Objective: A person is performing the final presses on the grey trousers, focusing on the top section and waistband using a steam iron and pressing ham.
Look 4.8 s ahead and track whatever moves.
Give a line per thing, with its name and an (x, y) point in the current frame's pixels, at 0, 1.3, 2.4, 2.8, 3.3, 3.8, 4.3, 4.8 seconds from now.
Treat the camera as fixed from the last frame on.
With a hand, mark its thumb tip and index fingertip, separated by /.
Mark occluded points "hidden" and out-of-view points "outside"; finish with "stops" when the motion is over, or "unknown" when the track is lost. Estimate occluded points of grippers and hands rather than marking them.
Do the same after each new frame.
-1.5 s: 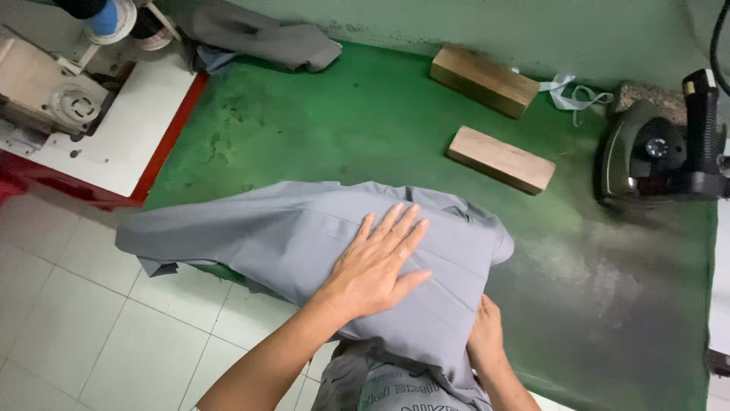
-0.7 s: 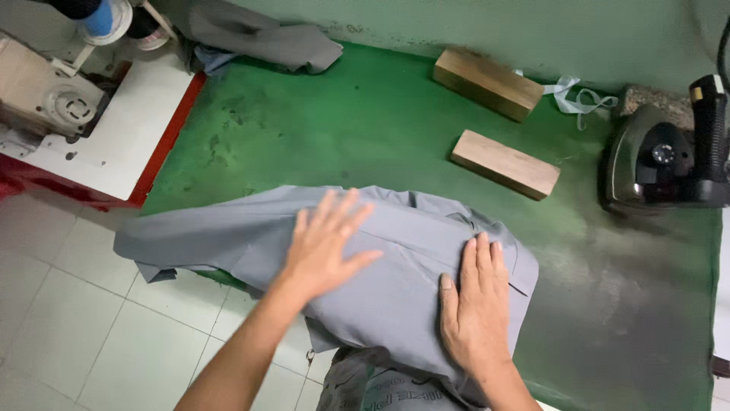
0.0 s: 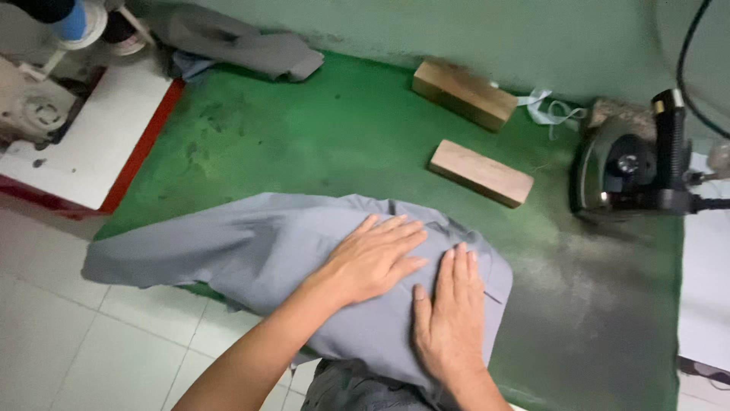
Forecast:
black and steel steam iron: (630, 166) (600, 214) (311, 239) (294, 237) (358, 259) (417, 269) (437, 289) (388, 269)
left hand: (423, 269)/(427, 239) (346, 278)/(312, 216) (307, 302)/(283, 287) (469, 374)/(443, 301) (480, 401)/(471, 337) (412, 367)/(413, 345) (377, 314)/(338, 271) (365, 337)/(369, 311)
right hand: (420, 295)/(450, 258) (609, 157)/(619, 199) (250, 229)/(315, 221) (221, 231)/(286, 215) (283, 242)/(358, 236) (365, 238)/(433, 239) (394, 258)/(455, 261) (338, 242)/(404, 246)

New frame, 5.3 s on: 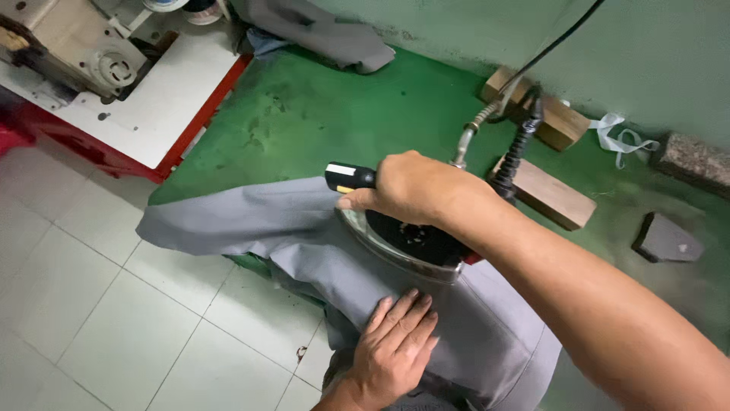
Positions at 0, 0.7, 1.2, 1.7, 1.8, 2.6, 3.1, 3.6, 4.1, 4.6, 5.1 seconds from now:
black and steel steam iron: (413, 231) (451, 236) (537, 270) (551, 272) (540, 285) (388, 252) (412, 273) (478, 289) (424, 249) (410, 248) (479, 311)
left hand: (436, 343)/(436, 322) (460, 356)/(460, 328) (460, 355)/(461, 328) (462, 358)/(457, 340) (458, 371)/(452, 357) (534, 404)/(514, 337) outside/(537, 358) (411, 306)/(358, 261) (399, 298)/(342, 263) (402, 307)/(337, 274) (389, 305)/(342, 270)
right hand: (337, 206)/(402, 218) (381, 196)/(448, 216) (489, 216)/(533, 235) (506, 226)/(563, 248) (498, 247)/(553, 266) (305, 228)/(368, 231) (331, 255)/(398, 250) (408, 268)/(470, 277) (350, 220)/(416, 234) (334, 222)/(401, 230) (422, 302)/(477, 301)

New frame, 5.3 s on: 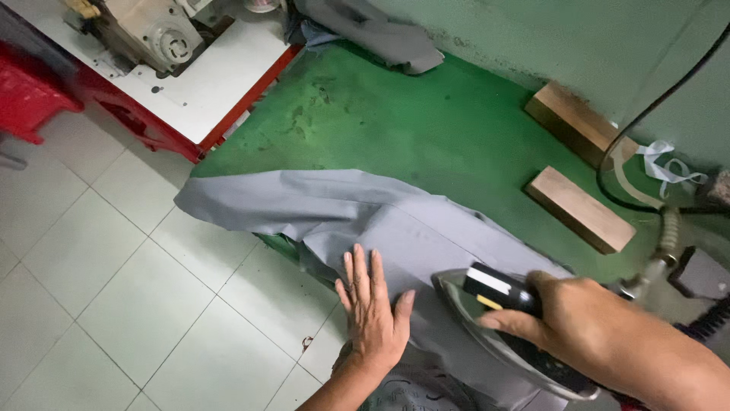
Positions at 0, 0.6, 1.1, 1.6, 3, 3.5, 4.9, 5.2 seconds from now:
black and steel steam iron: (534, 337) (536, 294) (436, 224) (472, 251) (637, 318) (512, 277) (430, 222) (430, 221)
left hand: (411, 296)/(375, 257) (410, 267)/(388, 229) (403, 275)/(361, 239) (442, 313)/(386, 265) (464, 319)/(441, 271) (469, 330)/(424, 280) (579, 393)/(597, 324) (570, 376)/(582, 349)
right hand: (488, 326)/(531, 320) (474, 261)/(532, 278) (369, 178)/(426, 201) (402, 214)/(473, 232) (609, 261)/(658, 298) (449, 229)/(515, 256) (361, 192)/(425, 205) (361, 190)/(424, 204)

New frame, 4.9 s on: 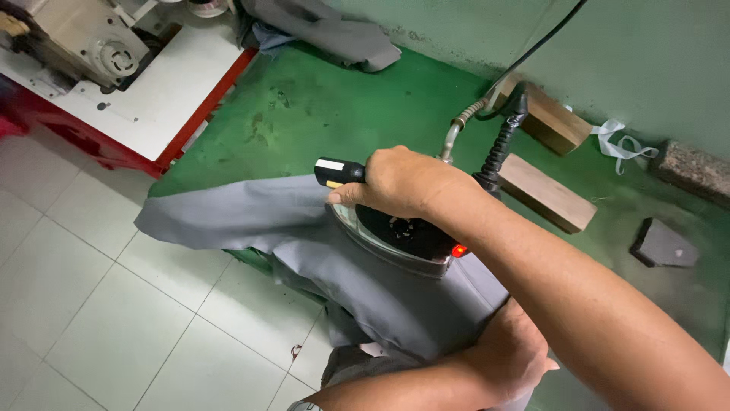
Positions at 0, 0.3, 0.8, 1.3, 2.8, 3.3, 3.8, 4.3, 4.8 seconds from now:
black and steel steam iron: (399, 225) (400, 225) (434, 245) (527, 296) (591, 307) (495, 301) (429, 246) (510, 314) (551, 342)
pale wooden clapper block: (546, 192) (546, 192) (546, 192) (546, 192) (546, 192) (546, 192) (546, 192) (546, 192) (508, 169)
left hand: (560, 372)/(570, 304) (550, 358)/(559, 329) (535, 366)/(525, 339) (428, 266)/(422, 257) (427, 226)/(435, 215) (461, 203)/(465, 232) (462, 171)/(453, 188) (513, 219)/(558, 195) (488, 180)/(524, 165)
right hand: (325, 202)/(393, 208) (325, 200)/(392, 207) (357, 212)/(426, 231) (468, 259)/(530, 280) (554, 245)/(604, 295) (444, 268)/(495, 298) (354, 213)/(399, 226) (473, 270)/(511, 305) (556, 275)/(567, 344)

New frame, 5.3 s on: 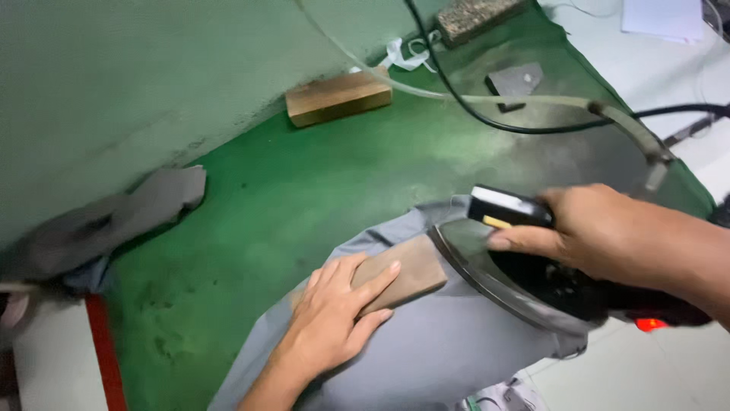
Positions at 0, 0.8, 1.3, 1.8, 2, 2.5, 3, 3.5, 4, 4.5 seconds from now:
black and steel steam iron: (547, 272) (591, 315) (514, 283) (378, 304) (393, 297) (550, 269) (612, 302) (617, 290) (470, 316) (325, 313)
pale wooden clapper block: (374, 282) (408, 252) (328, 314) (297, 353) (282, 353) (353, 318) (456, 230) (352, 325) (298, 341) outside
left hand: (387, 319)/(398, 273) (429, 283)/(436, 240) (354, 343)/(335, 297) (300, 349)/(276, 322) (290, 352)/(263, 325) (376, 346)/(386, 305) (480, 261)/(487, 221) (374, 350)/(362, 305) (318, 355)/(283, 324) outside
right hand: (495, 250)/(543, 250) (581, 353)/(606, 318) (492, 333)/(524, 278) (301, 377)/(355, 317) (307, 340)/(368, 305) (508, 268)/(551, 260) (612, 342)/(625, 310) (624, 331)/(627, 293) (404, 359)/(455, 308) (260, 392)/(318, 319)

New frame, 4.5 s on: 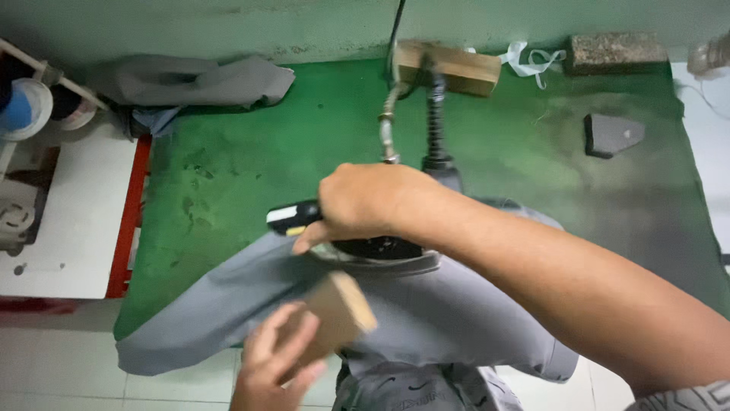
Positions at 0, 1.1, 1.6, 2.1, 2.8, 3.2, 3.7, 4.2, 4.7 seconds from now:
black and steel steam iron: (371, 228) (614, 306) (625, 346) (627, 339) (477, 253) (481, 246) (600, 277) (633, 304) (600, 337)
pale wooden clapper block: (319, 325) (396, 253) (527, 229) (371, 253) (321, 239) (315, 244) (376, 261) (439, 253) (372, 260)
left hand: (317, 364)/(311, 322) (406, 281)/(430, 249) (533, 258)/(564, 237) (381, 282)/(394, 239) (337, 256)/(319, 222) (329, 267)/(312, 230) (389, 292)/(411, 260) (446, 285)/(477, 256) (383, 293)/(396, 253)
right hand: (292, 259)/(359, 232) (587, 304)/(607, 289) (610, 355)/(629, 349) (620, 347)/(643, 332) (398, 248)/(452, 239) (404, 260)/(475, 242) (557, 247)/(589, 262) (609, 269)/(645, 290) (572, 379)/(601, 345)

